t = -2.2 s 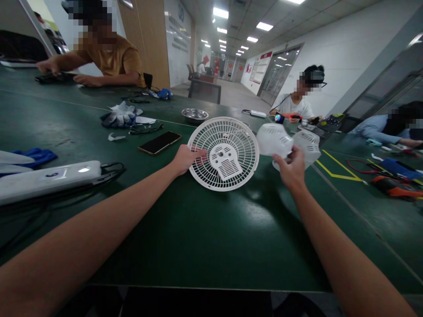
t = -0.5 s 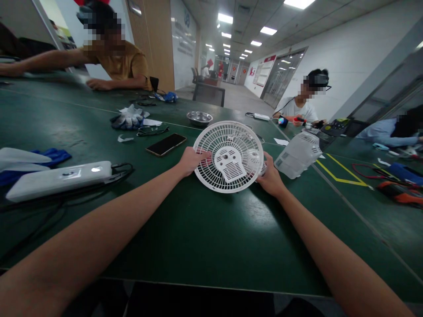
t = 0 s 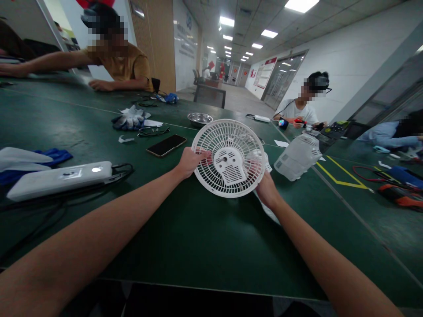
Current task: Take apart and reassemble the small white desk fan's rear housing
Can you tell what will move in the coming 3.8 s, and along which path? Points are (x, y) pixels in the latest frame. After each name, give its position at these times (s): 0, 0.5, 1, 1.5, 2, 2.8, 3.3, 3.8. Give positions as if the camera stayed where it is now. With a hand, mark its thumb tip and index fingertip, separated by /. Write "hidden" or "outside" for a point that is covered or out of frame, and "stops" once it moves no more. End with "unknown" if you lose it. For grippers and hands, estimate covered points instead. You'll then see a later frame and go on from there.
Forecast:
white fan grille with motor: (229, 158) (224, 167) (220, 176) (221, 176) (222, 180) (222, 186) stops
small white domed motor cover: (258, 163) (258, 163) (258, 163) (261, 160) (237, 160) (236, 165) stops
left hand: (211, 152)/(210, 155) (201, 137)/(209, 148) (209, 154)/(213, 156) (210, 153)/(212, 155) (213, 157)/(219, 153) (227, 178)/(226, 165) (226, 180)/(226, 163) (226, 187)/(231, 141)

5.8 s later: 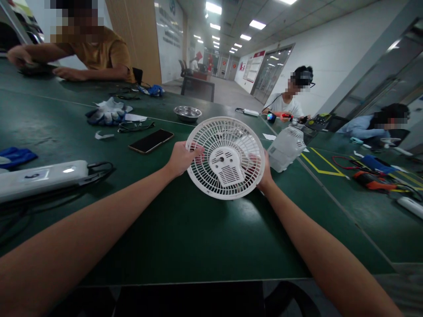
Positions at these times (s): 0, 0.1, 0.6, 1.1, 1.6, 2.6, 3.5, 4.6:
white fan grille with motor: (225, 158) (222, 158) (216, 155) (215, 156) (216, 155) (216, 155) (218, 155) (233, 150)
large white vented plastic housing: (286, 149) (286, 149) (286, 149) (287, 148) (273, 140) (287, 146) (288, 150) (288, 150)
left hand: (206, 148)/(202, 150) (205, 148)/(201, 150) (199, 149)/(196, 149) (199, 150)/(196, 150) (199, 149)/(196, 150) (199, 148)/(196, 150) (201, 150)/(199, 150) (176, 144)/(160, 128)

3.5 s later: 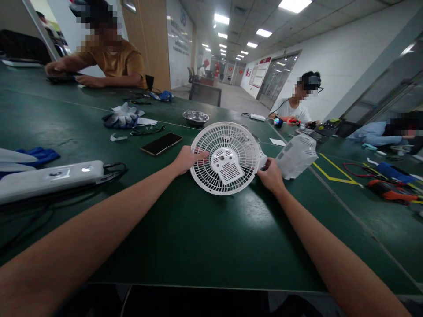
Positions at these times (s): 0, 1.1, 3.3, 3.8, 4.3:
white fan grille with motor: (225, 158) (240, 154) hidden (242, 154) (242, 154)
black smartphone: (161, 144) (162, 142) (172, 138) (178, 134) (181, 136)
left hand: (209, 154)/(206, 154) (184, 147)/(170, 132) (179, 134)/(175, 132) (185, 144)/(181, 130) (185, 141)/(186, 130)
right hand: (250, 167)/(262, 159) (254, 162)/(250, 160) unknown

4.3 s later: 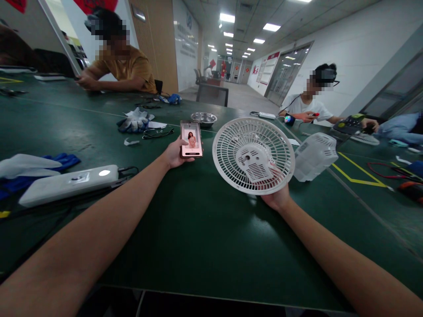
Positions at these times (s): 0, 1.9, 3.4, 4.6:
left hand: (195, 144)/(195, 133) (189, 137)/(199, 138) (191, 133)/(197, 136) (198, 151)/(197, 135)

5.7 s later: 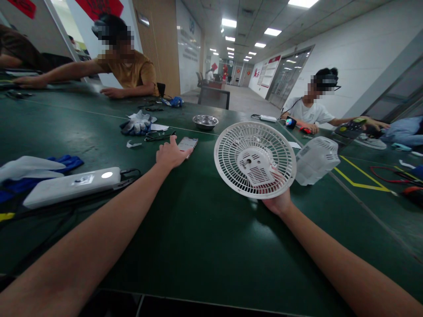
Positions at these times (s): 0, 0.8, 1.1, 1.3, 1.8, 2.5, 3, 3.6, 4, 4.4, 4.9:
white fan grille with motor: (255, 161) (255, 160) (255, 161) (255, 161) (255, 161) (247, 173) (232, 181) (235, 183) (236, 188) (238, 196) (238, 196)
small white domed motor cover: hidden hidden hidden hidden hidden hidden (263, 162) (259, 154) (250, 164) (249, 170) (249, 168)
black smartphone: (185, 147) (184, 151) (185, 160) (185, 163) (185, 160) (171, 153) stops
left hand: (191, 149)/(175, 138) (191, 155)/(179, 136) (196, 162)/(191, 143) (197, 164)/(193, 146) (195, 160)/(190, 142) (206, 139)/(219, 157) (216, 159)/(220, 160) (219, 158)/(219, 162) (224, 165)/(233, 157) (241, 182)/(235, 168) (239, 180)/(238, 164)
right hand: (269, 169)/(264, 165) (269, 169)/(265, 164) (269, 168)/(264, 165) (269, 168)/(265, 165) (269, 169)/(265, 165) (263, 175)/(274, 155) (262, 169)/(274, 151) (264, 168)/(275, 150) (252, 181)/(264, 153) (253, 185)/(260, 151) (249, 185)/(259, 151)

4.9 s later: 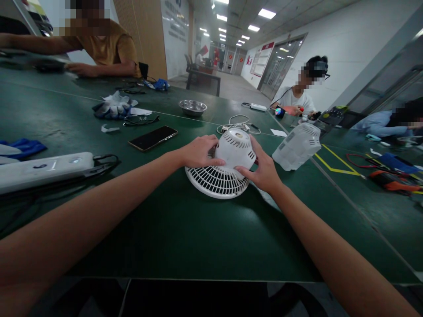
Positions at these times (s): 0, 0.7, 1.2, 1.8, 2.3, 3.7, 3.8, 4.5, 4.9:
white fan grille with motor: (217, 173) (217, 173) (217, 173) (217, 173) (217, 173) (232, 149) (233, 151) stops
small white domed motor cover: (235, 152) (234, 152) (233, 153) (233, 154) (233, 157) hidden hidden (271, 153) (271, 153)
large white vented plastic housing: (297, 147) (297, 147) (297, 147) (297, 147) (297, 147) (297, 147) (297, 147) (303, 146) (305, 141)
left hand: (225, 164)/(225, 149) (227, 177)/(234, 126) (226, 177)/(234, 133) (225, 176)/(235, 133) (219, 184)/(233, 134) (214, 145)/(211, 145) (214, 146)/(211, 147) (211, 146)/(210, 148) (211, 147)/(210, 147)
right hand: (234, 168)/(245, 134) (237, 175)/(246, 138) (237, 179)/(242, 141) (237, 179)/(242, 141) (236, 183)/(241, 143) unknown

